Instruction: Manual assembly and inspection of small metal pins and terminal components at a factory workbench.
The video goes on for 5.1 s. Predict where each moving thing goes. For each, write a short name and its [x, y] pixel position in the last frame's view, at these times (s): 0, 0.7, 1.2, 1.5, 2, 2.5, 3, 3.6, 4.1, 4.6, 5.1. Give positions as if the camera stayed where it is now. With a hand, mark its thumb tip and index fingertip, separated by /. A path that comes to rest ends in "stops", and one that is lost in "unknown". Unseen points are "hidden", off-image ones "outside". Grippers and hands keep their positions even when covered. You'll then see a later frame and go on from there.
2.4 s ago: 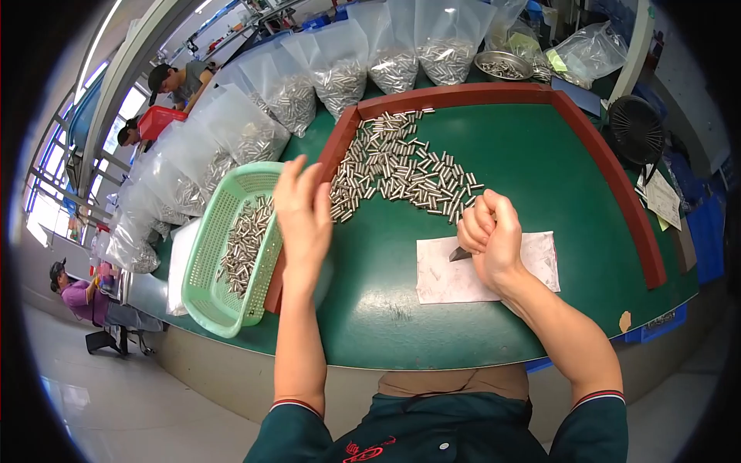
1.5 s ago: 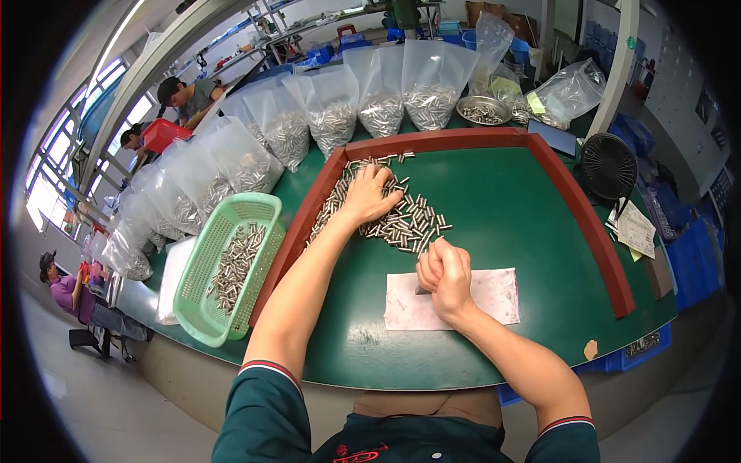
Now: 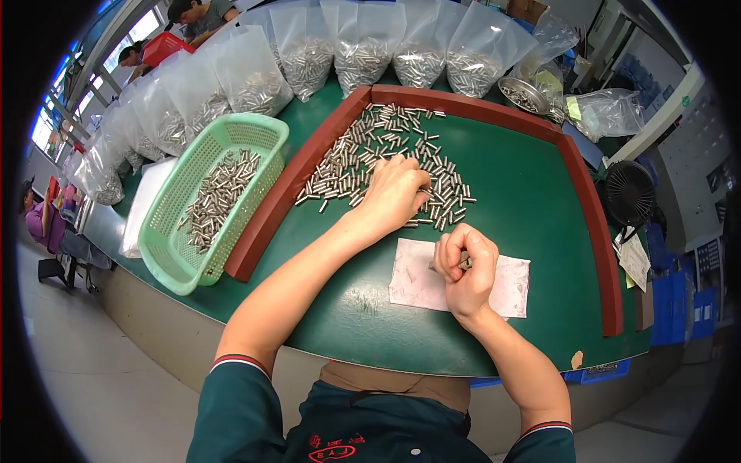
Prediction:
small silver metal pin: hidden hidden hidden hidden hidden hidden [417, 212] [422, 218] [423, 239] [424, 258] [420, 262]
left hand: [420, 197]/[421, 187] [417, 228]/[422, 222] [412, 224]/[418, 217] [410, 214]/[422, 215] [393, 195]/[393, 209] [413, 228]/[406, 223] [410, 212]/[412, 205] [415, 220]/[419, 214] unknown
right hand: [466, 232]/[455, 265] [477, 207]/[457, 242] [477, 208]/[456, 242] unknown

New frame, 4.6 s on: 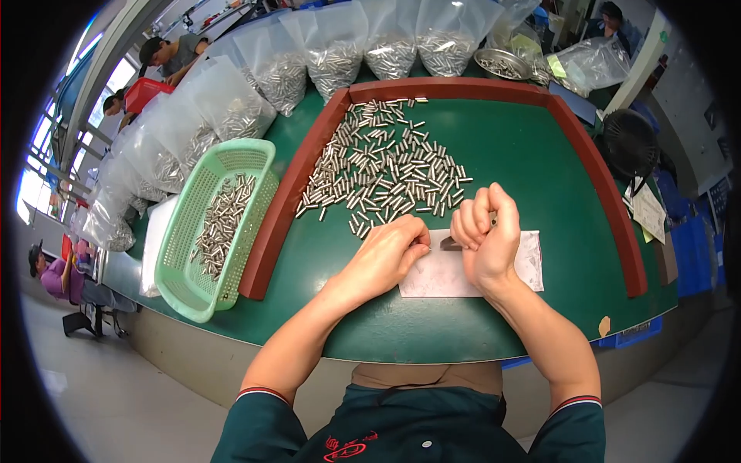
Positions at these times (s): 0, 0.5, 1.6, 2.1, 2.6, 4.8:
small silver metal pin: [431, 248] [428, 252] [429, 253] [406, 217] hidden hidden
left hand: [423, 251]/[419, 245] [420, 253]/[414, 249] [420, 253]/[412, 250] [400, 207]/[412, 212] [398, 210]/[386, 205] [400, 213]/[399, 207]
right hand: [489, 186]/[485, 226] [484, 191]/[480, 233] [467, 196]/[463, 239] [469, 199]/[471, 235] [470, 194]/[470, 233] [472, 191]/[470, 230]

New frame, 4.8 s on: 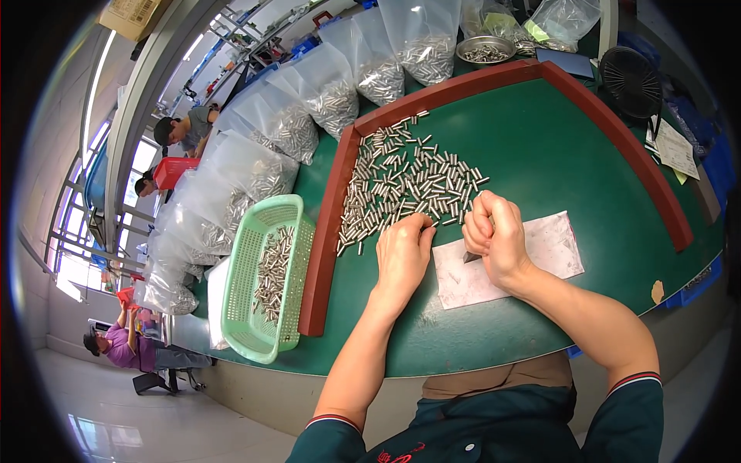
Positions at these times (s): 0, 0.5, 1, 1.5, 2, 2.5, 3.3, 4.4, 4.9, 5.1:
small silver metal pin: hidden [431, 223] [432, 225] [418, 238] hidden hidden hidden hidden hidden hidden
left hand: [428, 229]/[424, 224] [425, 227]/[428, 222] [427, 227]/[430, 222] [409, 208]/[424, 229] [448, 227]/[442, 223] [428, 219]/[432, 220] [428, 228]/[434, 225] [414, 219]/[413, 223] [430, 230]/[432, 223] [432, 231]/[440, 225]

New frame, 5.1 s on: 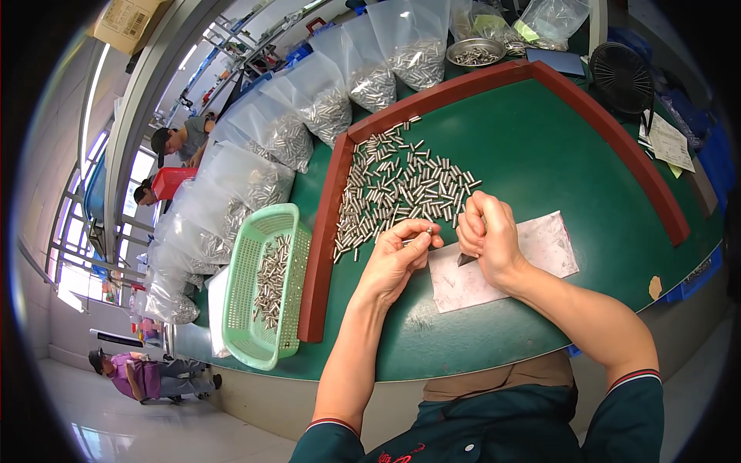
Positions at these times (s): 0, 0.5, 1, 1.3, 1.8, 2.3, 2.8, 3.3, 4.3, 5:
small silver metal pin: hidden hidden hidden [422, 227] [428, 233] [453, 260] [452, 260] [452, 259] [424, 238] hidden
left hand: [425, 236]/[433, 229] [401, 219]/[409, 235] [430, 224]/[418, 218] [415, 227]/[422, 218] [424, 229]/[434, 230] [442, 261]/[436, 258] [441, 261]/[435, 260] [442, 262]/[437, 259] [413, 234]/[423, 234] [446, 299]/[439, 289]
right hand: [472, 194]/[483, 228] [473, 194]/[483, 229] [471, 197]/[483, 230] [471, 194]/[482, 229] [472, 195]/[482, 228] [479, 194]/[487, 230] [480, 200]/[489, 233] [467, 207]/[479, 242] [470, 205]/[477, 241] [473, 195]/[479, 232]

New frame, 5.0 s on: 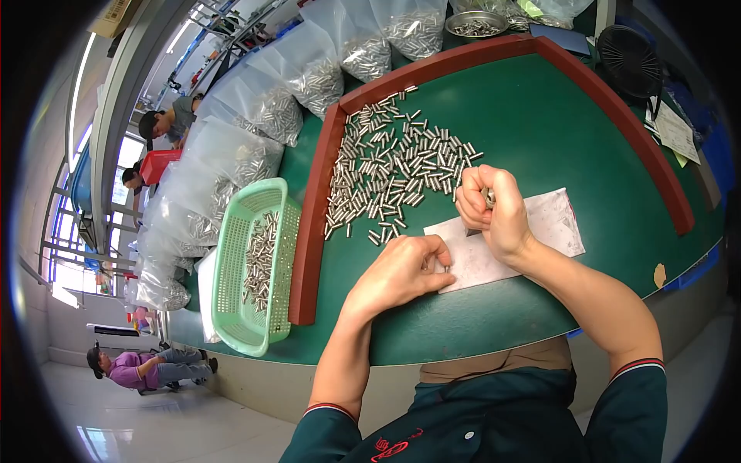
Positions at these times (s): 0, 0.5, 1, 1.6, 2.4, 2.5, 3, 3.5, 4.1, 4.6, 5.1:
left hand: [445, 279]/[438, 268] [379, 195]/[384, 205] [414, 206]/[411, 209] [412, 203]/[421, 199] [418, 193]/[410, 191] [417, 192]/[408, 187] [410, 199]/[414, 197] [417, 202]/[425, 201] [391, 188]/[398, 202] [416, 191]/[406, 197] [414, 204]/[418, 202]

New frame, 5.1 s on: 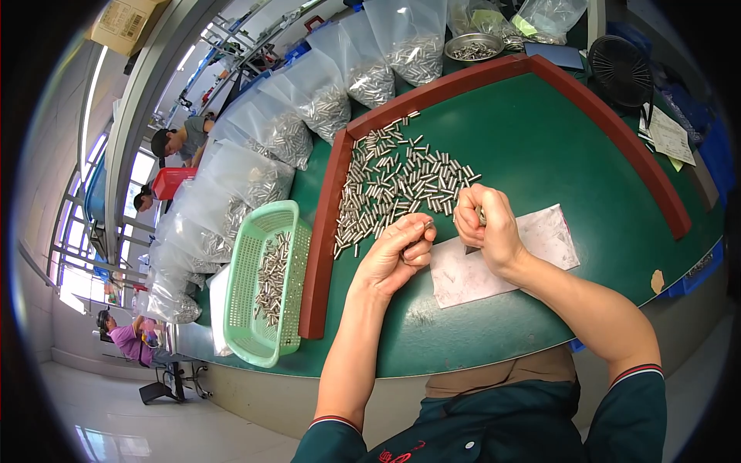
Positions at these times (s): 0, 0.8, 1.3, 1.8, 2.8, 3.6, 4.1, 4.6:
small silver metal pin: [427, 223] [425, 228] [423, 230] [439, 239] [454, 257] [456, 257] [433, 233] [425, 239]
left hand: [417, 224]/[421, 223] [415, 224]/[426, 228] [416, 226]/[426, 231] [429, 232]/[433, 241] [443, 260]/[439, 262] [446, 259]/[439, 260] [423, 233]/[427, 234] [411, 222]/[428, 228]

